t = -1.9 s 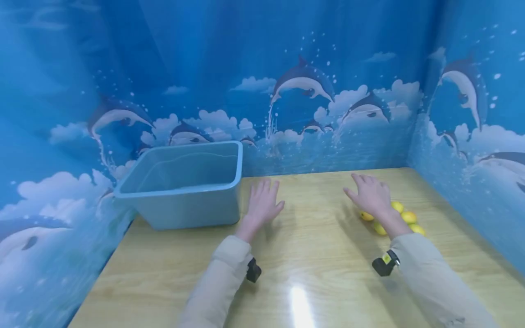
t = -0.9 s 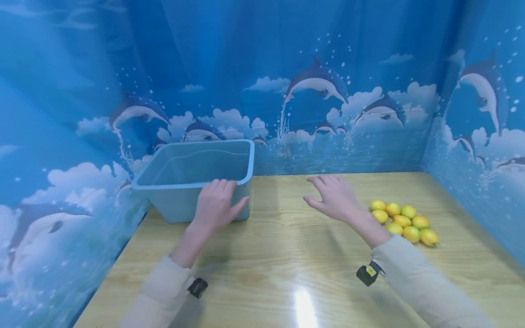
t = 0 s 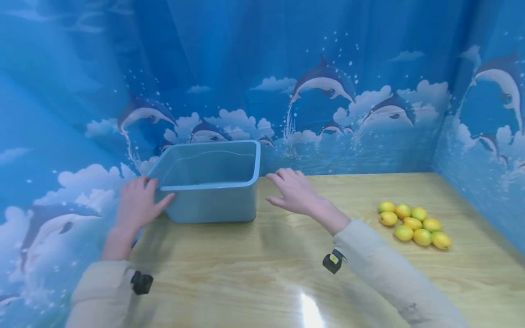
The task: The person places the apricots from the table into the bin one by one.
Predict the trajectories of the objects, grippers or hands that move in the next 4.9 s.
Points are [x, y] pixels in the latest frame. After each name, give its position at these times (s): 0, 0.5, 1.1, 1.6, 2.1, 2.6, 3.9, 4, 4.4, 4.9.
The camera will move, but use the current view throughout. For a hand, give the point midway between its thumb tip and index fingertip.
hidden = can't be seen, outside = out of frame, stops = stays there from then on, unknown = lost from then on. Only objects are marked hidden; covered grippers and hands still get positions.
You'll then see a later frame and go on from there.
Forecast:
light blue plastic bin: [206, 182] [206, 182] [206, 182] [212, 182] [223, 183] [233, 184] [267, 186] [270, 186] [282, 187] [295, 190]
left hand: [163, 189] [151, 190] [149, 191] [156, 193] [167, 193] [177, 193] [211, 195] [214, 195] [226, 196] [238, 200]
right hand: [265, 187] [248, 185] [248, 184] [256, 185] [268, 187] [278, 188] [321, 193] [324, 193] [339, 196] [356, 198]

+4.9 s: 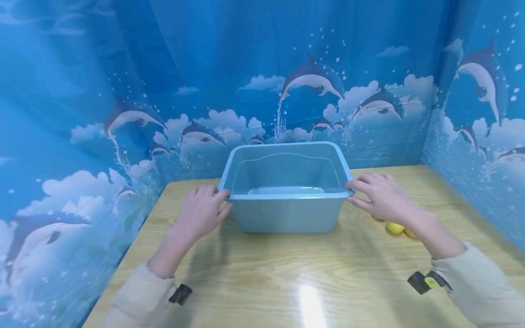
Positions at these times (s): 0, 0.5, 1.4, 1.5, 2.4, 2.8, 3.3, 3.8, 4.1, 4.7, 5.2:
light blue plastic bin: [286, 189] [297, 192] [305, 201] stops
yellow apricot: [412, 231] [412, 231] [412, 231] [412, 231] [412, 231] [412, 231] [412, 231] [412, 231] [414, 228] [416, 229] [415, 220]
left hand: [229, 201] [238, 207] [243, 220] [243, 221] [256, 229] [256, 230] unknown
right hand: [346, 195] [361, 201] [375, 213] [375, 213] [389, 211] [402, 212] [414, 224] [411, 231] [410, 232] [411, 232] [412, 222]

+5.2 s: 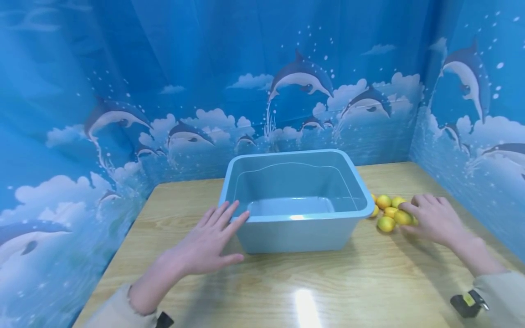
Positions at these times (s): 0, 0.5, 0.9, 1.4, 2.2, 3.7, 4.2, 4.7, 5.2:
yellow apricot: [404, 218] [399, 194] [390, 181] [375, 164] [344, 152] [321, 199] stops
right hand: [401, 220] [399, 199] [388, 185] [374, 166] [343, 156] [387, 208] [383, 223] [382, 222] [381, 216]

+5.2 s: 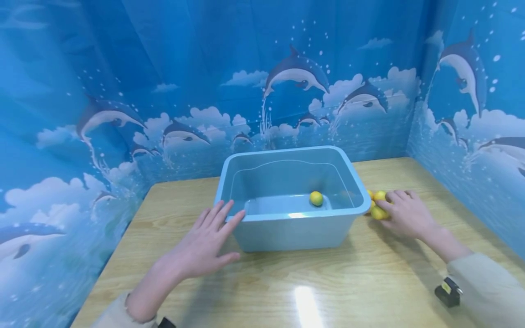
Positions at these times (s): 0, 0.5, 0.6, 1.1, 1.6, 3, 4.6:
greenish-yellow apricot: [379, 212] [376, 197] [377, 193] [377, 175] [369, 162] [304, 202] hidden
right hand: [378, 213] [373, 197] [373, 194] [373, 179] [368, 164] [338, 156] [372, 208]

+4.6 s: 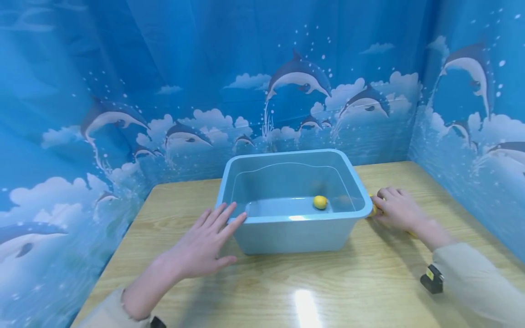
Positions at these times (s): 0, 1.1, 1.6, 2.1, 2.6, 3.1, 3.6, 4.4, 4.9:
orange-yellow apricot: [373, 210] [375, 211] [377, 200] [381, 183] [376, 167] [363, 152] [347, 145] [268, 206] [268, 206]
right hand: [374, 211] [370, 213] [374, 202] [382, 187] [378, 169] [367, 155] [352, 148] [336, 148] [350, 156]

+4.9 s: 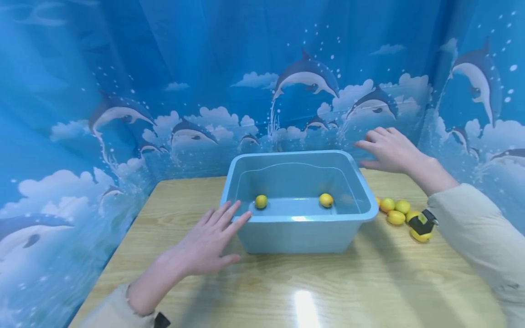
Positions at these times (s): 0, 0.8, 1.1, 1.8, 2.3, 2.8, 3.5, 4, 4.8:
golden yellow apricot: [395, 218] [395, 218] [395, 218] [395, 218] [398, 219] [397, 213] [399, 195] [396, 183] [381, 158]
right hand: [357, 157] [395, 191] [399, 203] [397, 220] [395, 221] [393, 216] [400, 200] [395, 187] [381, 161]

